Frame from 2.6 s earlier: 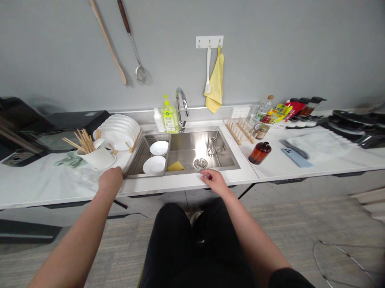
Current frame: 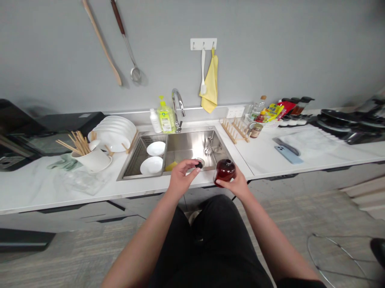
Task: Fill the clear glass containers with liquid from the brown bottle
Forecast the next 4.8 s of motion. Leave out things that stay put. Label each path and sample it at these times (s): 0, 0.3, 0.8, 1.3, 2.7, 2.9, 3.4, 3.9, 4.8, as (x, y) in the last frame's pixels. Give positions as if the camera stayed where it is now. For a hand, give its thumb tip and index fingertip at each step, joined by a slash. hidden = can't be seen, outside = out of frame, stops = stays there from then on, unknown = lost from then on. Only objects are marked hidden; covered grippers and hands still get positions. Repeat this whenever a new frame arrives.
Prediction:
brown bottle: (225, 172) (202, 186) (196, 192) (196, 193) (190, 200) (187, 199) (173, 198) (102, 166) (103, 165)
small black bottle cap: (199, 165) (196, 172) (195, 185) (195, 185) (188, 194) (184, 195) (170, 192) (89, 160) (93, 158)
left hand: (199, 169)/(197, 165) (198, 176)/(195, 172) (192, 185)/(193, 182) (192, 186)/(192, 184) (188, 194)/(185, 181) (188, 198)/(186, 183) (182, 206)/(173, 180) (110, 163)/(94, 158) (155, 171)/(150, 183)
right hand: (216, 180)/(223, 165) (194, 199)/(199, 176) (187, 205)/(193, 181) (185, 204)/(194, 182) (184, 222)/(183, 190) (181, 219)/(183, 189) (169, 219)/(175, 183) (217, 174)/(217, 170) (213, 164)/(224, 169)

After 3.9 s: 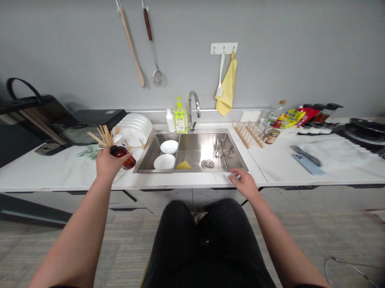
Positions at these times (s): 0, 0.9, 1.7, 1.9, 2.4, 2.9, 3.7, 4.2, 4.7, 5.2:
brown bottle: (124, 158) (125, 157) (126, 157) (130, 157) (145, 174) stops
small black bottle cap: (114, 150) (117, 150) (118, 149) (120, 150) (138, 166) stops
clear square glass container: (112, 172) (112, 172) (112, 172) (112, 172) (112, 172) (112, 172) (112, 172) (187, 192) (212, 210) (212, 222)
white pump dispenser top: hidden hidden hidden hidden hidden hidden hidden (187, 185) (209, 198) (209, 208)
left hand: (131, 156)/(117, 150) (169, 167)/(163, 178) (126, 149)/(117, 152) (126, 150)/(120, 152) (142, 166)/(139, 166) (140, 168)/(135, 162) (115, 176)/(96, 176) (187, 202)/(176, 181) (207, 204)/(208, 185) (215, 219)/(208, 189)
right hand: (229, 176)/(229, 172) (226, 166)/(236, 172) (227, 168)/(235, 174) (227, 168)/(234, 174) (227, 169)/(233, 174) (227, 169)/(233, 174) (227, 169)/(233, 174) (202, 206)/(201, 181) (207, 220)/(207, 193) (205, 233)/(206, 204)

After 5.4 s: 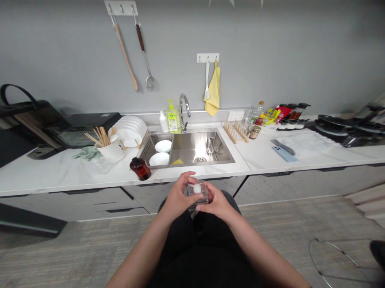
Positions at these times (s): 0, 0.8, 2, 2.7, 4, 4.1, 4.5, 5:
clear square glass container: (198, 194) (199, 199) (199, 196) (201, 181) (208, 164) stops
white pump dispenser top: (197, 188) (197, 193) (191, 181) (179, 170) (115, 164) (118, 165) (121, 165) (122, 164)
left hand: (202, 196)/(196, 174) (202, 199)/(200, 177) (193, 183)/(190, 175) (182, 175)/(175, 174) (109, 174)/(104, 176) (118, 170)/(115, 173) (123, 167)/(117, 170) unknown
right hand: (196, 211)/(197, 188) (196, 214)/(196, 189) (194, 208)/(198, 190) (197, 191)/(201, 176) (207, 171)/(210, 157) (207, 171)/(210, 157) (209, 172)/(214, 155) (218, 175)/(223, 160)

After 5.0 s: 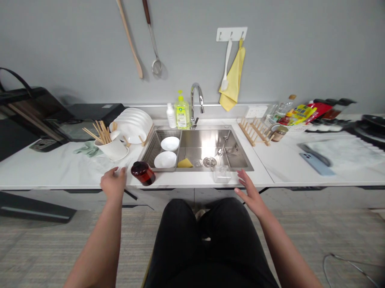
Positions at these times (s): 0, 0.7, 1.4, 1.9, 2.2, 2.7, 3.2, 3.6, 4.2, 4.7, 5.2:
brown bottle: (143, 174) (143, 176) (197, 231) (196, 231) (196, 232) (196, 237) (197, 236) (200, 237) (196, 228) (189, 210) (183, 198)
small black bottle cap: (137, 167) (139, 170) (200, 230) (199, 248) (197, 250) (197, 256) (198, 242) (208, 251) (256, 183) (263, 171) (262, 170)
right hand: (235, 188)/(242, 170) (235, 199)/(234, 191) (188, 225)/(209, 225) (200, 250)/(193, 228) (201, 247)/(192, 237) (207, 251)/(189, 252) (200, 239)/(204, 238) (216, 253)/(203, 256) (255, 186)/(255, 178) (262, 174)/(265, 171) (261, 175)/(266, 170)

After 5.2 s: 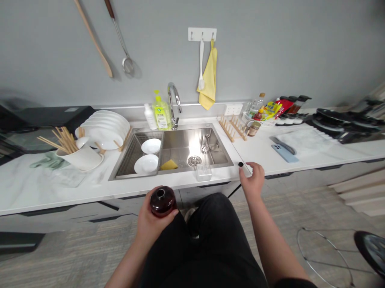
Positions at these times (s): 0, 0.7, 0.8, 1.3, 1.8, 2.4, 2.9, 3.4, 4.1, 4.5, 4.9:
brown bottle: (163, 202) (158, 196) (158, 191) (165, 154) (175, 148) (177, 150) stops
clear square glass container: (203, 173) (203, 170) (202, 168) (196, 151) (193, 150) (192, 151) stops
left hand: (175, 206)/(161, 189) (170, 202)/(157, 185) (170, 197)/(157, 180) (175, 161)/(163, 149) (181, 154)/(174, 143) (182, 156)/(175, 145) (182, 157)/(177, 145) stops
right hand: (238, 169)/(243, 163) (200, 180)/(203, 161) (199, 178)/(203, 159) (192, 159)/(195, 144) (188, 156)/(192, 143) (189, 159)/(191, 146) (191, 158)/(191, 145) (191, 158)/(192, 145) (191, 160)/(191, 146) stops

